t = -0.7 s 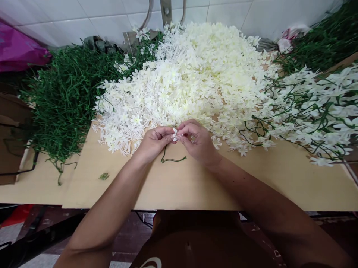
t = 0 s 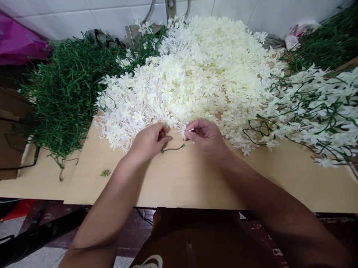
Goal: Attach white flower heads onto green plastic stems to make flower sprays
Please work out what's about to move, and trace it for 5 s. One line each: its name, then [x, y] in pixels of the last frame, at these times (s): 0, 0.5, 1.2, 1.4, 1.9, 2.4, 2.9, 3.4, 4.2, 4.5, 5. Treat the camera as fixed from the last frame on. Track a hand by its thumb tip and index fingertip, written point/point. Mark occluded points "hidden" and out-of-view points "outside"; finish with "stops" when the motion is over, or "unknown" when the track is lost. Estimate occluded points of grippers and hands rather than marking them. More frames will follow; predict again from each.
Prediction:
green forked plastic stem: [169, 150] [166, 153] [165, 158] [166, 159] [167, 160] [168, 159] [171, 158] [168, 159] [167, 161] [168, 161] [170, 161]
white flower head: [185, 132] [181, 138] [182, 133] [182, 134] [181, 138] [179, 139] [179, 140] [180, 138] [178, 139] stops
left hand: [169, 138]/[167, 135] [167, 137]/[166, 137] [181, 140]/[179, 142] [183, 139]/[180, 144] [184, 139]/[180, 148] [181, 139]/[175, 149] [179, 142]/[174, 149] [183, 136]/[181, 146] [176, 143]/[171, 149] [177, 142]/[171, 148] [179, 142]/[174, 148]
right hand: [182, 133]/[189, 132] [178, 141]/[183, 139] [182, 137]/[186, 136] [182, 137]/[186, 135] [180, 140]/[186, 138] [181, 140]/[184, 141] [181, 141]/[184, 142] [181, 136]/[185, 137] [181, 142]/[184, 142] [186, 143]/[190, 150] [186, 143]/[188, 149]

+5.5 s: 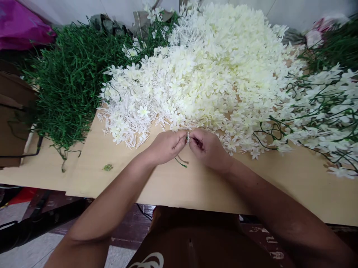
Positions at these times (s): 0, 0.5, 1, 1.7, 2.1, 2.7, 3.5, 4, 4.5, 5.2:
green forked plastic stem: [179, 159] [178, 160] [168, 161] stops
white flower head: [188, 138] [191, 138] [184, 146] stops
white flower head: hidden hidden hidden hidden [166, 119] [179, 122] stops
left hand: [186, 138]/[180, 145] [187, 140]/[183, 148] [171, 130]/[170, 138] [139, 108]/[140, 108] [165, 116]/[163, 115] [177, 124]/[181, 121] stops
right hand: [191, 140]/[196, 146] [201, 128]/[200, 134] [168, 112]/[165, 115] [186, 114]/[195, 117] [174, 122]/[183, 123] [176, 121]/[184, 125] [178, 124]/[184, 128] [178, 124]/[185, 128] [178, 124]/[184, 127] [182, 124]/[184, 126]

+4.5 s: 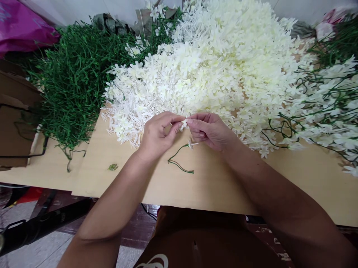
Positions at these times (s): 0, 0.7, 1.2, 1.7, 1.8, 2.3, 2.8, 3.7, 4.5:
left hand: [182, 123]/[185, 122] [183, 122]/[185, 121] [188, 123]/[184, 121] stops

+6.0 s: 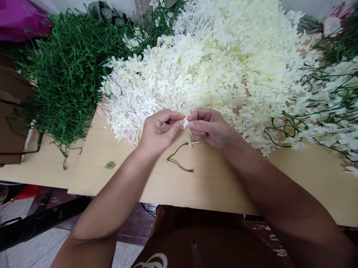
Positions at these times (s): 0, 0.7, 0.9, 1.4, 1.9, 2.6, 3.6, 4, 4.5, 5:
white flower head: [185, 122] [186, 123] [187, 123] [189, 122] [189, 122] [183, 120] [181, 114] [180, 114] [183, 116] [182, 120]
left hand: [189, 121]/[184, 121] [185, 123]/[187, 123] [184, 124]/[187, 123] [178, 114]/[172, 117] [191, 128]/[191, 123] [174, 114]/[170, 118] [184, 115]/[178, 114] [181, 115]/[177, 114] [185, 117]/[179, 119] [188, 120]/[182, 122]
right hand: [189, 126]/[191, 123] [188, 128]/[192, 124] [189, 127]/[192, 126] [193, 128]/[196, 129] [190, 125]/[194, 127] [189, 130]/[190, 129] [189, 118]/[186, 123] [187, 116]/[186, 118] [185, 117]/[191, 117] [181, 120]/[188, 121]

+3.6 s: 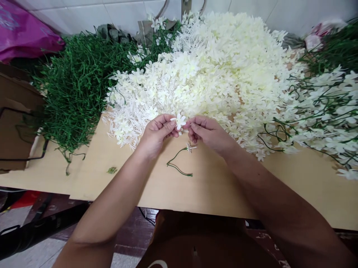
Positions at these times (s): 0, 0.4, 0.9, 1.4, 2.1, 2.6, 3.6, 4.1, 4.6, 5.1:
green forked plastic stem: [173, 163] [173, 163] [173, 163] [173, 163] [173, 163] [189, 166] [178, 143] [175, 148] [175, 149] [174, 151]
white flower head: [190, 147] [190, 147] [190, 147] [190, 147] [190, 147] [192, 148] [194, 146] [187, 154] stops
white flower head: [180, 121] [179, 121] [181, 123] [181, 127] [185, 125] [188, 125] [190, 126] [189, 124] [185, 128] [183, 130]
left hand: [182, 122]/[177, 121] [179, 122]/[176, 121] [183, 124]/[178, 126] [186, 127]/[180, 129] [192, 143]/[184, 145] [190, 166]/[187, 170] [187, 126]/[180, 128] [188, 124]/[180, 129] [190, 126]/[180, 130] [185, 128]/[178, 132]
right hand: [188, 125]/[185, 129] [185, 124]/[184, 125] [183, 124]/[189, 124] [180, 127]/[186, 128] [187, 125]/[191, 128] [187, 123]/[194, 125] [189, 125]/[194, 125] [189, 122]/[195, 122] [187, 126]/[191, 128] [185, 129]/[189, 131]

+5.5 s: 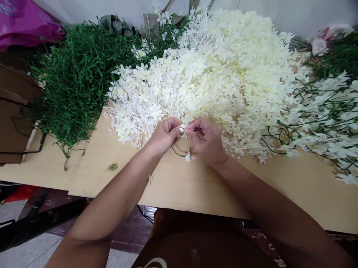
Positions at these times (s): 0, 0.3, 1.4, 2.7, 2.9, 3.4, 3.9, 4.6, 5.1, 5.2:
white flower head: [189, 156] [189, 155] [192, 152] [195, 151] [195, 151] [194, 149] [189, 157] [192, 151] [189, 153] [189, 153]
white flower head: [183, 129] [187, 128] [185, 130] [190, 129] [190, 130] [188, 132] [192, 127] [189, 130] stops
left hand: [189, 128]/[180, 131] [192, 124]/[181, 130] [193, 125]/[180, 137] [195, 126]/[187, 137] [195, 127]/[186, 137] [195, 127]/[183, 138] [194, 128]/[186, 140] [194, 129]/[180, 141] stops
right hand: [185, 130]/[188, 133] [187, 127]/[190, 130] [183, 131]/[189, 131] [190, 129]/[194, 129] [190, 131]/[195, 131] [183, 134]/[193, 131] [190, 129]/[197, 127] [184, 134]/[193, 132] stops

